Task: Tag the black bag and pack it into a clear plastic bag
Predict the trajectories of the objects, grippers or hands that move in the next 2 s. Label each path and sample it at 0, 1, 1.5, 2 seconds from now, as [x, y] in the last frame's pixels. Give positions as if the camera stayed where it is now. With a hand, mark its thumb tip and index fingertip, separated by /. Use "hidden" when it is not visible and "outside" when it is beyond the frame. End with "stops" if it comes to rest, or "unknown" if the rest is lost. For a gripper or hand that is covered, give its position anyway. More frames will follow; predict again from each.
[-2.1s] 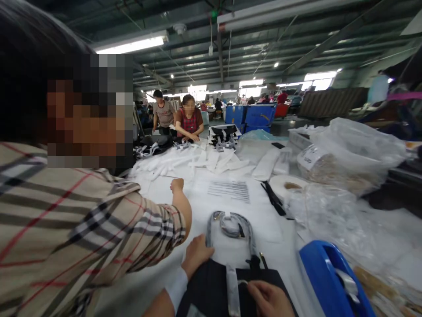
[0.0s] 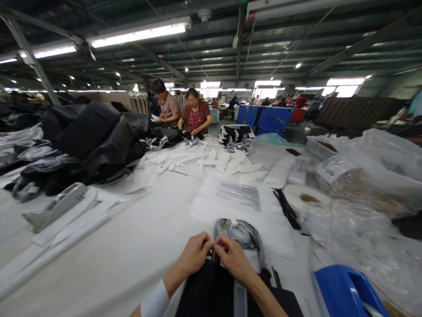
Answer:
black handbag with wrapped handles: [228, 295] [226, 293] [226, 293] outside
brown paper hang tag: hidden [219, 238] [212, 267] [205, 305]
left hand: [212, 241]/[211, 247] [205, 235]/[205, 231] [215, 247]/[221, 244] [199, 305]/[198, 303]
right hand: [214, 245]/[215, 250] [221, 239]/[218, 240] [218, 245]/[212, 250] outside/[228, 306]

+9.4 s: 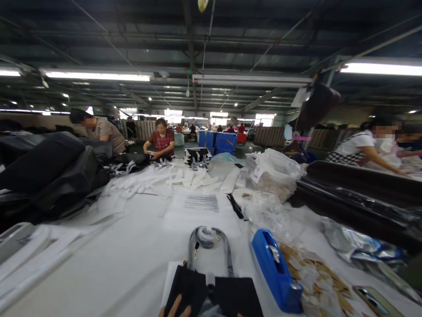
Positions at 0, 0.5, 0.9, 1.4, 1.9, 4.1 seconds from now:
black handbag with wrapped handles: [208, 273] [208, 244] stops
clear plastic bag with printed text: [200, 210] [200, 210] [200, 210] [202, 204] stops

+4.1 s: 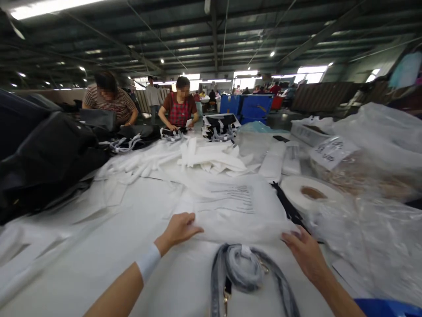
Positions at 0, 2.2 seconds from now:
clear plastic bag with printed text: [231, 208] [246, 296]
left hand: [200, 226]/[189, 224] outside/[155, 312]
right hand: [283, 232]/[286, 228] outside

